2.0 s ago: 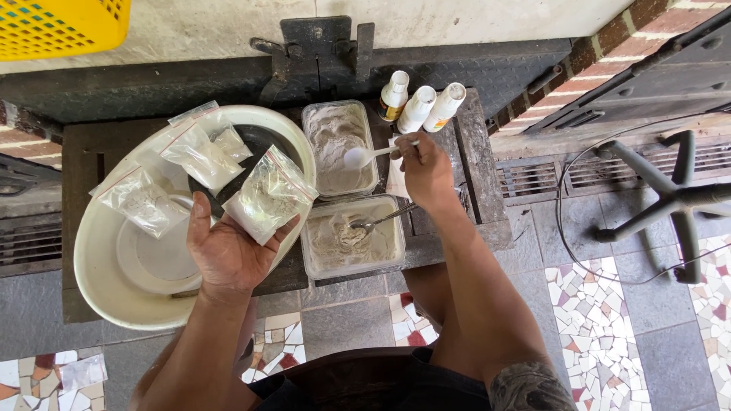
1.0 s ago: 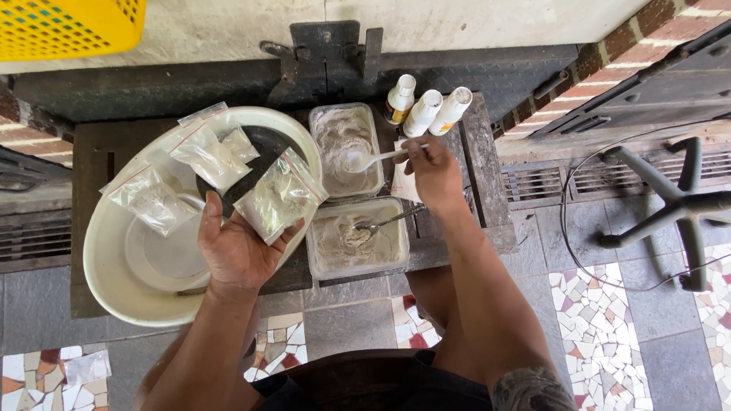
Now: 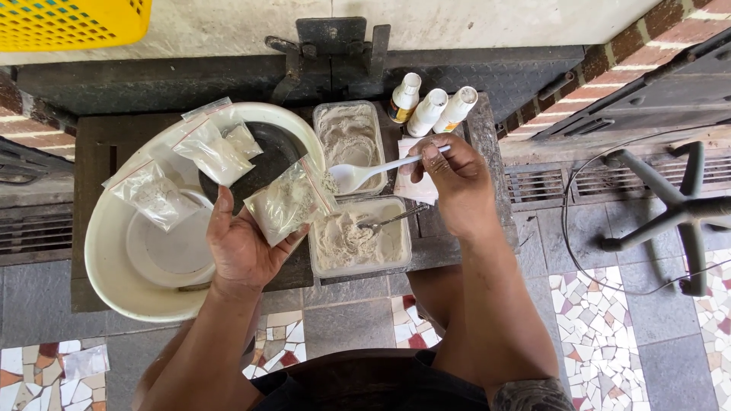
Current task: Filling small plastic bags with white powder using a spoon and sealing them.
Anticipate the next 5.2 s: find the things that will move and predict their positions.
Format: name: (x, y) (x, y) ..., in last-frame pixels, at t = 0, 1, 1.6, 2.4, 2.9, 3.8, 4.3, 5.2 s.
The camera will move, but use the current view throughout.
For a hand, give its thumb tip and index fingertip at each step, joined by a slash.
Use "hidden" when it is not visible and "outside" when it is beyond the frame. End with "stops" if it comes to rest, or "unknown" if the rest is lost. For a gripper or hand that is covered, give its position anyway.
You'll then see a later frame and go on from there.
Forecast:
small zip bag of white powder: (291, 201) (296, 205) (298, 211) (298, 210) (297, 209) (297, 207) (303, 211) (319, 205)
white plastic spoon: (382, 168) (377, 173) (361, 192) (364, 188) (382, 171) (373, 170) stops
left hand: (221, 188)/(276, 190) (228, 188)/(287, 188) (228, 189)/(296, 191) (225, 188)/(296, 190) (218, 189)/(287, 189) (227, 189)/(293, 186) (239, 191)/(299, 191) (299, 209)/(310, 196)
right hand: (431, 148)/(416, 158) (418, 155)/(402, 168) (389, 191)/(382, 188) (403, 185)/(392, 187) (441, 164)/(419, 167) (337, 205)/(335, 188) (333, 209)/(338, 199) (349, 193)/(356, 199)

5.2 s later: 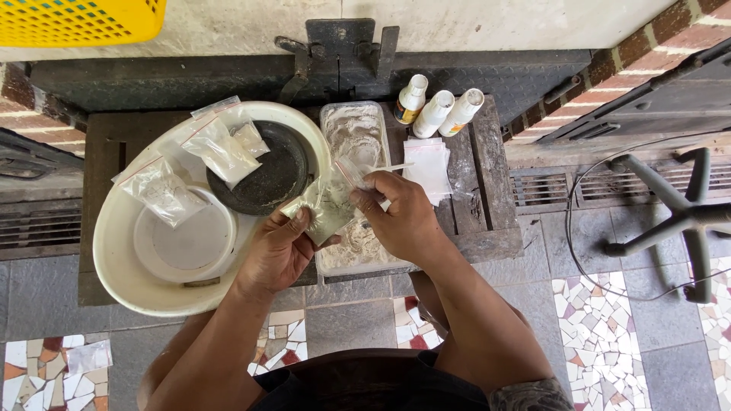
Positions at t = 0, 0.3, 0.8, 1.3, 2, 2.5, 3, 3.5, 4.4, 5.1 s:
small zip bag of white powder: (324, 203) (330, 201) (333, 211) (324, 222) (327, 220) (324, 200) (319, 198) (317, 199) (317, 204) (317, 205)
left hand: (304, 207)/(316, 195) (308, 212)/(316, 201) (346, 238)/(345, 223) (350, 243)/(346, 231) (345, 230)/(348, 235) (317, 214)/(313, 200) (287, 197)/(303, 191) (277, 190)/(294, 187) (283, 191)/(300, 189) (295, 202)/(304, 193)
right hand: (355, 192)/(362, 198) (355, 187)/(359, 194) (345, 201)/(348, 207) (334, 221)/(337, 220) (335, 219)/(342, 220) (351, 192)/(358, 198) (350, 194)/(356, 201) stops

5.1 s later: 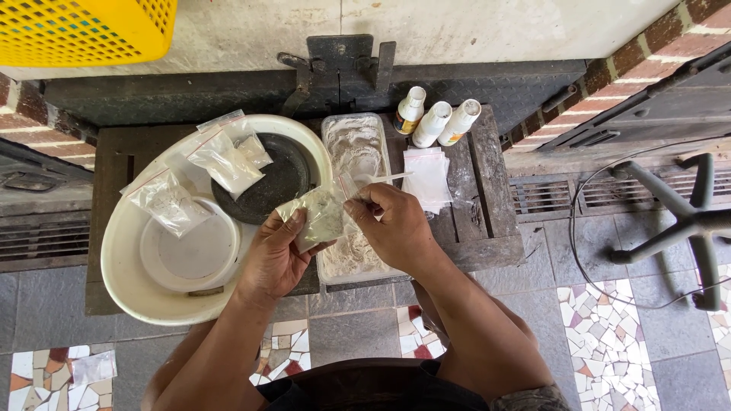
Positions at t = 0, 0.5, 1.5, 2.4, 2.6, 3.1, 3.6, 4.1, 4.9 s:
small zip bag of white powder: (319, 213) (321, 215) (321, 213) (318, 214) (317, 213) (315, 214) (317, 212) (289, 193) (287, 194)
white plastic spoon: (380, 178) (380, 178) (380, 178) (380, 178) (380, 178) (380, 178) (380, 178) (380, 178) (356, 175)
left hand: (297, 210)/(306, 202) (289, 203)/(306, 200) (285, 202)/(307, 198) (278, 199)/(308, 196) (276, 198)/(309, 195) (269, 196)/(311, 195) (267, 197)/(309, 194) (227, 189)/(272, 176) (226, 190)/(270, 177)
right hand: (353, 203)/(356, 212) (355, 204)/(357, 211) (355, 204)/(356, 211) (355, 203)/(356, 207) (353, 203)/(357, 208) (355, 202)/(359, 206) (356, 197)/(357, 200) (397, 175)/(410, 161) (366, 179)/(362, 174)

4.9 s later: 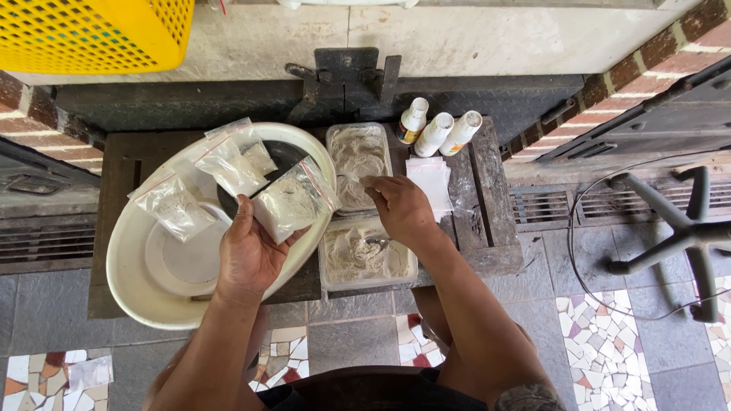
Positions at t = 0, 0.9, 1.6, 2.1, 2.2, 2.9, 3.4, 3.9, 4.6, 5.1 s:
white plastic spoon: (364, 183) (372, 169) (373, 172) (367, 188) (368, 182) (371, 187) (372, 190) (380, 179) (391, 169) (396, 172)
right hand: (370, 186)/(366, 181) (385, 179)/(382, 174) (384, 180)/(381, 175) (371, 190)/(369, 185) (376, 185)/(373, 179) (380, 186)/(377, 186) (382, 190)/(377, 188) (387, 183)/(385, 180) (399, 173)/(397, 169) (407, 171)/(403, 168)

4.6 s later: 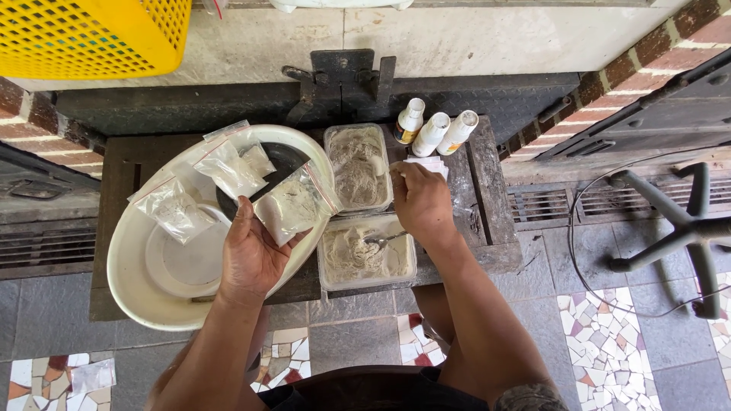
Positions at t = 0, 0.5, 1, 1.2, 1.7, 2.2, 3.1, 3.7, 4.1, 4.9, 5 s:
small zip bag of white powder: (296, 204) (296, 204) (295, 207) (296, 208) (297, 209) (297, 211) (302, 216) (311, 217) stops
white plastic spoon: (385, 169) (391, 172) (401, 166) (400, 169) (401, 167) (404, 174) (389, 187) (369, 201) (372, 201) (360, 197) (364, 197)
left hand: (235, 197)/(276, 184) (241, 198)/(279, 189) (246, 198)/(285, 192) (245, 198)/(284, 191) (245, 198)/(286, 191) (251, 199)/(290, 197) (254, 199)/(295, 199) (253, 201)/(302, 199) (254, 201)/(303, 202) (259, 204)/(306, 205) (260, 203)/(307, 204)
right hand: (396, 173)/(394, 170) (404, 172)/(400, 168) (427, 159)/(416, 162) (420, 163)/(412, 166) (422, 162)/(414, 163) (457, 159)/(436, 168) (428, 171)/(410, 181) (391, 202)/(385, 200) (401, 200)/(391, 200) (398, 185)/(387, 190) (398, 183)/(385, 190)

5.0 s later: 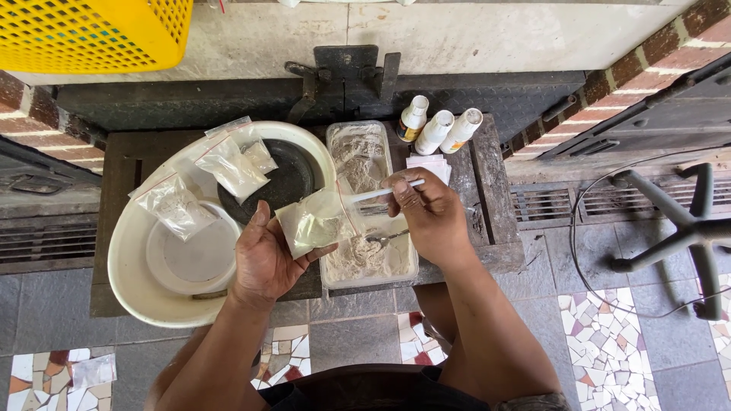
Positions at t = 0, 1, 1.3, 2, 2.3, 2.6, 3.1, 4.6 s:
small zip bag of white powder: (315, 218) (315, 217) (314, 217) (292, 203) (293, 201) (295, 205) (296, 209) (300, 210)
white plastic spoon: (365, 195) (367, 207) (375, 202) (390, 171) (384, 175) (394, 171) (402, 176) (366, 201)
left hand: (260, 200)/(308, 202) (253, 199)/(306, 201) (252, 199)/(305, 199) (228, 197)/(277, 186) (229, 195)/(280, 186) (233, 197)/(280, 188) (239, 197)/(281, 195) (239, 198)/(294, 192)
right hand: (400, 182)/(387, 188) (404, 185)/(391, 196) (414, 183)/(396, 192) (414, 174)/(403, 170) (409, 177)/(398, 173) (419, 172)/(406, 168) (457, 162)/(437, 166) (395, 205)/(381, 202)

